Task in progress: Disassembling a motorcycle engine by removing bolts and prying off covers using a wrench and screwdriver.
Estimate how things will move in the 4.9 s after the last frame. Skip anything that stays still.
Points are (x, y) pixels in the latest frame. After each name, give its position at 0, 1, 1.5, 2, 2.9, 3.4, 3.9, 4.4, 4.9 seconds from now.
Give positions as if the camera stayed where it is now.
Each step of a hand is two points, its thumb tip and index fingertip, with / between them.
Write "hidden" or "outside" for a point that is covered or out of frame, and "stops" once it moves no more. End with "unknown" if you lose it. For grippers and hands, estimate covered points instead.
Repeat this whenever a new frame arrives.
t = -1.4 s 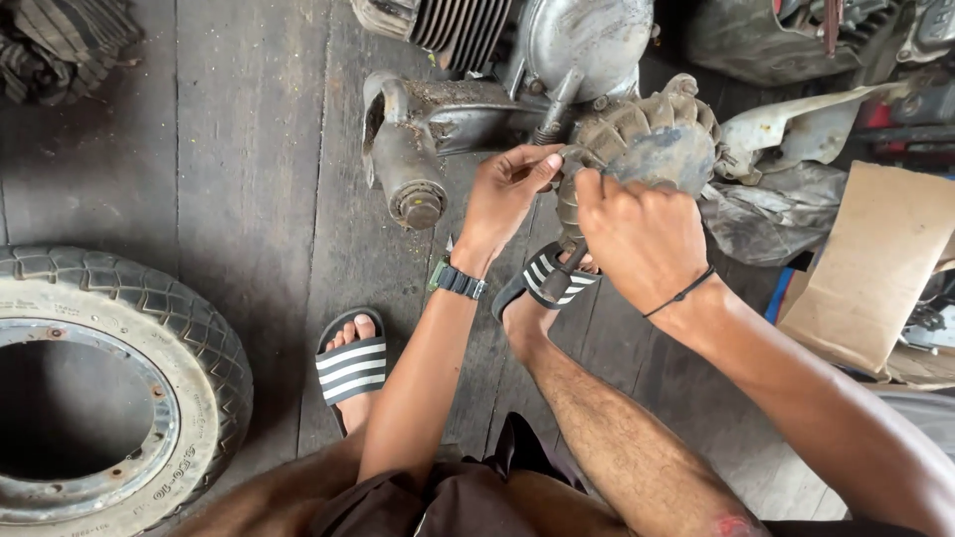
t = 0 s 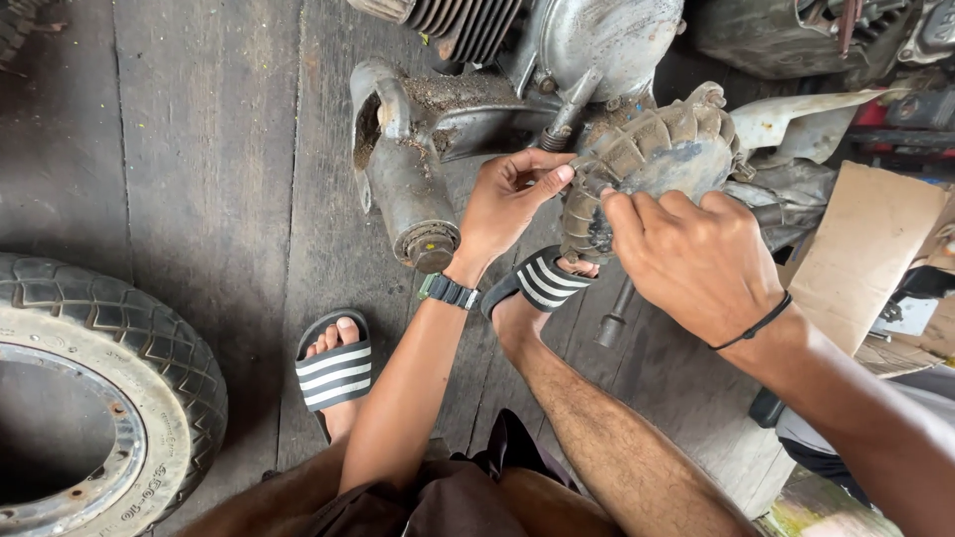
Y-shaped metal socket wrench: (654, 251) (656, 243) (638, 256) (637, 251) (630, 280) (623, 271) (640, 305) (631, 293) (620, 292)
left hand: (573, 171)/(572, 157) (574, 174)/(575, 163) (566, 191)/(569, 181) (570, 192)/(573, 181) (569, 199)/(563, 185) (569, 195)/(565, 187) (567, 203)/(562, 193) (569, 215)/(566, 204) (567, 222)/(561, 200)
right hand: (635, 198)/(642, 221) (614, 213)/(609, 202) (612, 226)/(618, 221) (633, 210)/(604, 237) (610, 249)/(614, 243) (603, 254)/(624, 241) (621, 283)/(643, 264) (614, 258)/(615, 249) (604, 248)/(607, 243)

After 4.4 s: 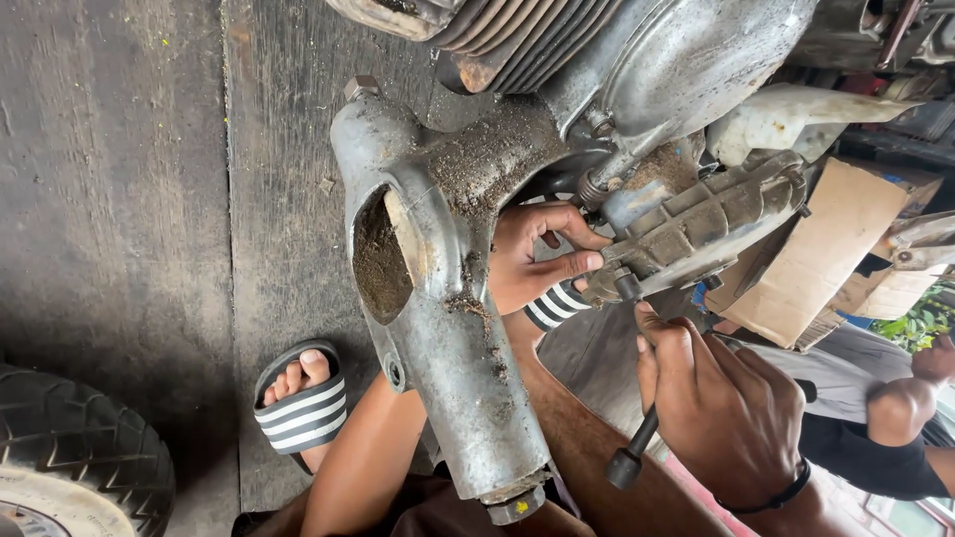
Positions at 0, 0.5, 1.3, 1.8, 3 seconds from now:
Y-shaped metal socket wrench: (680, 380) (668, 377) (695, 371) (610, 357) (670, 367)
left hand: (602, 266)/(599, 252) (600, 274)/(595, 248) (590, 263)/(602, 221) (660, 243)/(652, 215) (609, 264)/(600, 246)
right hand: (657, 330)/(662, 323) (647, 317)/(654, 316) (667, 350)/(664, 330) (628, 371)/(625, 358) (667, 350)/(681, 343)

